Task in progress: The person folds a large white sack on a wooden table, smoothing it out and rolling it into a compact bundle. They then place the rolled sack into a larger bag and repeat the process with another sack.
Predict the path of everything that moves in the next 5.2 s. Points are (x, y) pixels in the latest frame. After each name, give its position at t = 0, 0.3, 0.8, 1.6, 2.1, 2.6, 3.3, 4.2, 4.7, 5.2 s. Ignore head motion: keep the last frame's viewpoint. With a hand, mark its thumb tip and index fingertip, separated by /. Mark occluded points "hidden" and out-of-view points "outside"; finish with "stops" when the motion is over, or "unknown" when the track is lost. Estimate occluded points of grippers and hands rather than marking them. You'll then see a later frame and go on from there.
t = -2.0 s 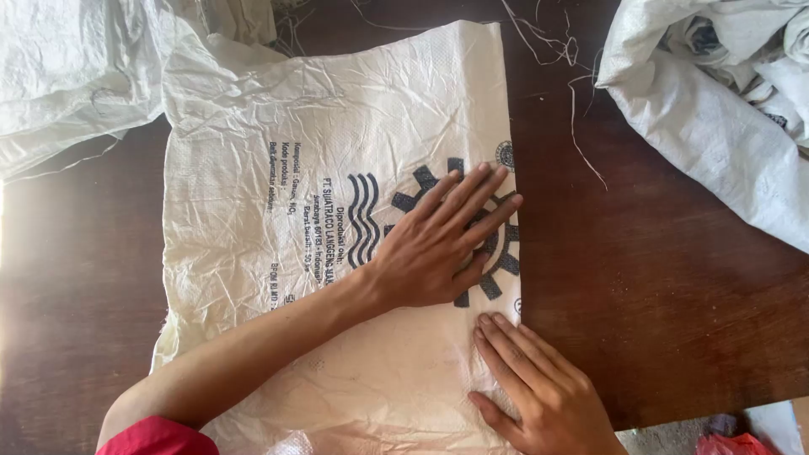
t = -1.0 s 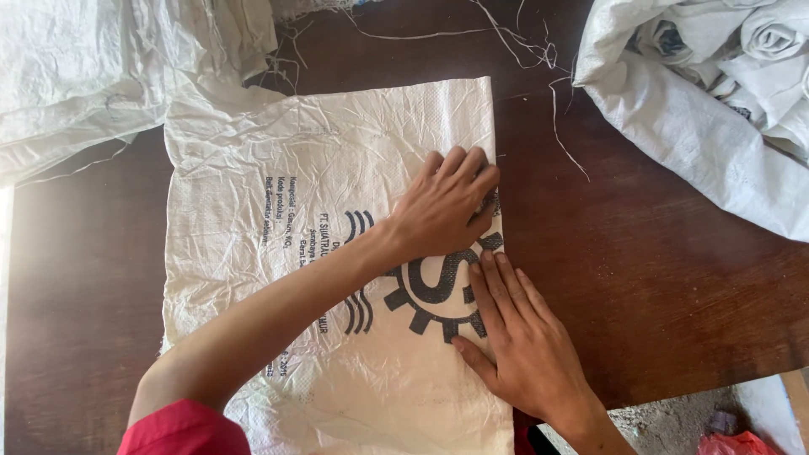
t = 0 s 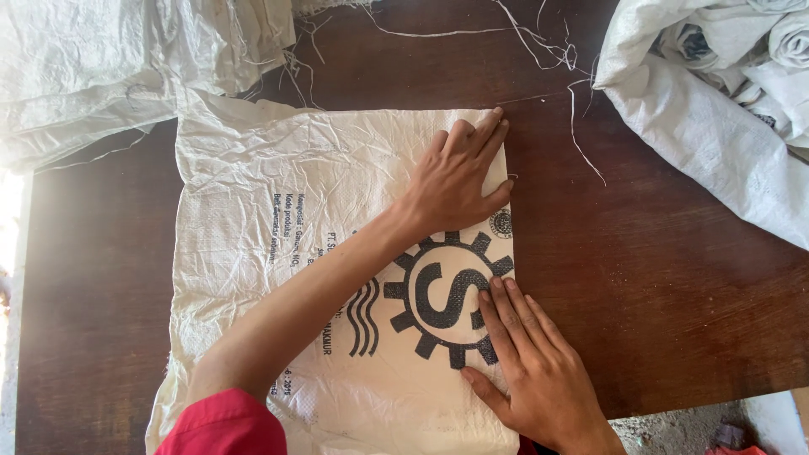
white woven sack with black gear logo and text: (348, 297) (345, 300) (358, 290) (408, 280) (409, 355) (419, 361) (447, 352) (434, 350) (437, 350) (419, 351)
left hand: (506, 185)/(495, 120) (510, 195)/(497, 122) (408, 307)/(406, 238) (354, 285)/(332, 220) (363, 376)/(333, 299) (341, 320)/(333, 272) (305, 201)/(291, 197) (302, 186)/(261, 153) (289, 201)/(301, 186) (311, 240)/(243, 164)
right hand: (462, 370)/(488, 297) (461, 370)/(487, 296) (488, 340)/(501, 254) (548, 326)/(561, 260) (460, 307)/(463, 263) (376, 281)/(357, 225) (384, 210)/(396, 194) (385, 199)/(399, 188) (391, 190)/(408, 181) (440, 235)/(440, 188)

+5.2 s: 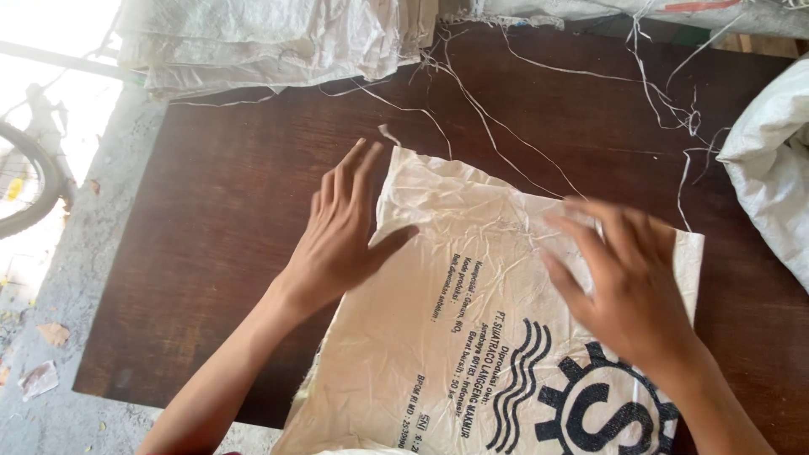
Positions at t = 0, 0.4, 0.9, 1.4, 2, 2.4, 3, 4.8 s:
white woven sack with black gear logo and text: (499, 373) (510, 366) (513, 258) (519, 222) (518, 226) (521, 231) (516, 232) (493, 303)
left hand: (418, 235)/(380, 145) (449, 412)/(460, 349) (454, 293)/(459, 237) (452, 270)/(456, 217) (448, 363)/(468, 290) (445, 422)/(476, 348) (376, 438)/(396, 404) (320, 341)/(318, 325)
right hand: (543, 266)/(556, 220) (549, 444)/(558, 382) (543, 325)/(546, 250) (562, 283)/(568, 220) (525, 366)/(522, 296) (509, 414)/(506, 332) (512, 430)/(518, 371) unknown

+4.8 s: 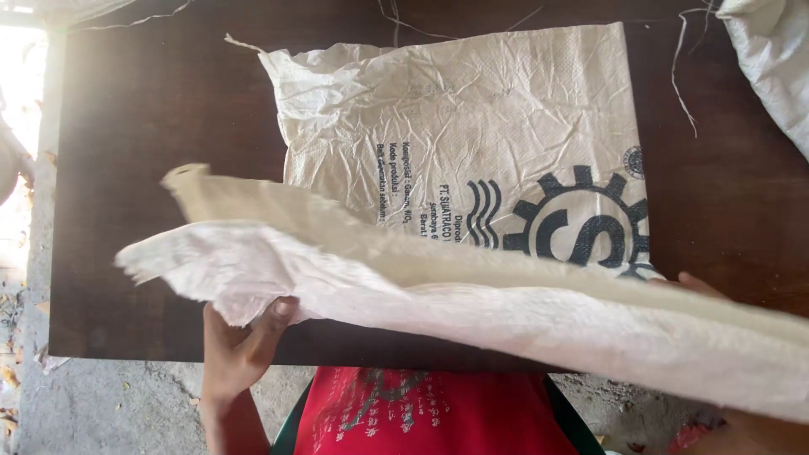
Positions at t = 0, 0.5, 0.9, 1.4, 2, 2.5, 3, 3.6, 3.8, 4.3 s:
white woven sack with black gear logo and text: (461, 234) (462, 239) (470, 227) (470, 218) (469, 211) (460, 206) (460, 205) (438, 203) (448, 204) (478, 195)
left hand: (283, 299)/(280, 283) (289, 286)/(288, 271) (309, 280)/(290, 274) (323, 318)/(288, 256) (299, 266)/(281, 271) (293, 257)/(252, 229) (291, 250)/(247, 216) (299, 266)/(243, 239) (403, 294)/(406, 262) (411, 250)/(390, 194)

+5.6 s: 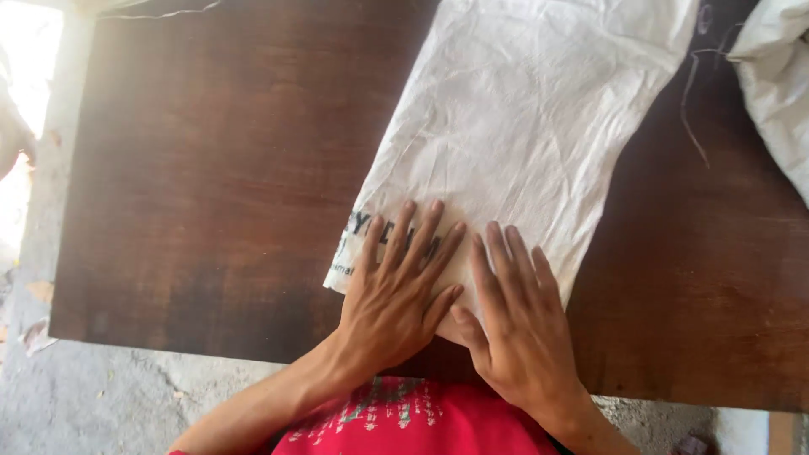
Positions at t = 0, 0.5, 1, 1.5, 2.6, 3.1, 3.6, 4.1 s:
white woven sack with black gear logo and text: (506, 152) (491, 181) (487, 187) (486, 220) (481, 240) (483, 222) (491, 178) (500, 137)
left hand: (456, 288)/(456, 225) (447, 312)/(439, 250) (458, 277)/(456, 198) (468, 236)/(464, 188) (477, 151)/(491, 88) (478, 132)/(480, 50) (500, 140)/(495, 57) (459, 224)/(471, 164)
right hand: (456, 311)/(477, 243) (448, 335)/(473, 250) (478, 278)/(488, 204) (483, 255)/(488, 214) (506, 156)/(518, 84) (513, 135)/(524, 63) (496, 163)/(515, 80) (487, 249)/(497, 179)

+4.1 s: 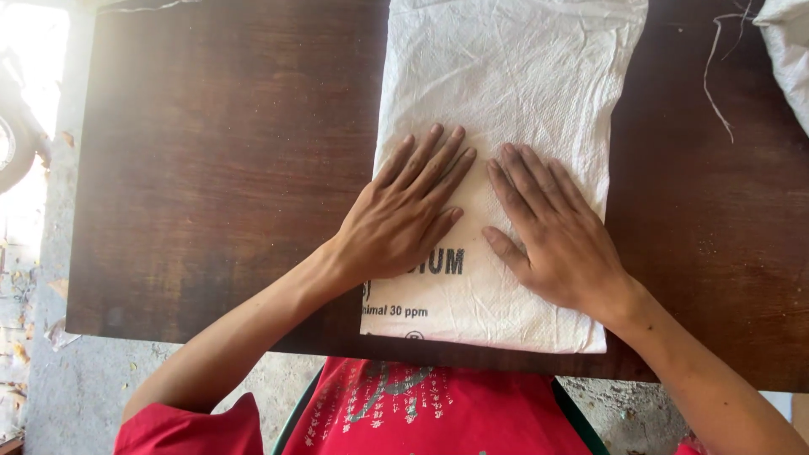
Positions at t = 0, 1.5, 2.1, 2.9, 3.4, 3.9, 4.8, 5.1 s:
white woven sack with black gear logo and text: (496, 164) (496, 164) (496, 164) (497, 132) (501, 139) (499, 136) (493, 157) (496, 145)
right hand: (487, 237)/(496, 164) (491, 196)/(496, 125) (491, 197)/(494, 127) (497, 364)/(485, 305) (515, 344)/(509, 299) (535, 331)/(523, 282) (506, 333)/(484, 302) (513, 328)/(495, 295)

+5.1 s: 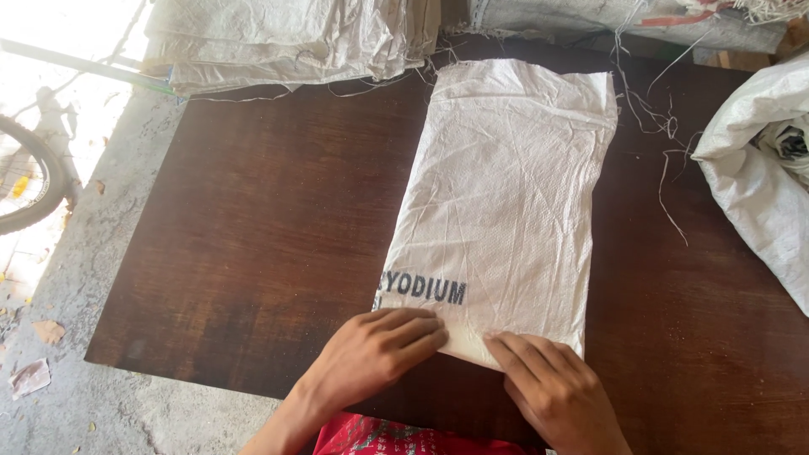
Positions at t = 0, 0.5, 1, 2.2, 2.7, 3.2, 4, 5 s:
white woven sack with black gear logo and text: (501, 217) (502, 223) (504, 223) (500, 239) (494, 240) (502, 246) stops
left hand: (422, 354)/(445, 337) (402, 356)/(411, 335) (396, 340)/(400, 308) (400, 336)/(412, 313) (396, 355)/(425, 334) (401, 354)/(428, 337) (443, 383)/(453, 361) (445, 372)/(450, 348)
right hand: (507, 378)/(493, 343) (529, 386)/(523, 356) (554, 377)/(558, 354) (550, 374)/(532, 353) (487, 399)/(479, 357) (490, 363)/(497, 346) (486, 394)/(487, 353) (514, 402)/(504, 354)

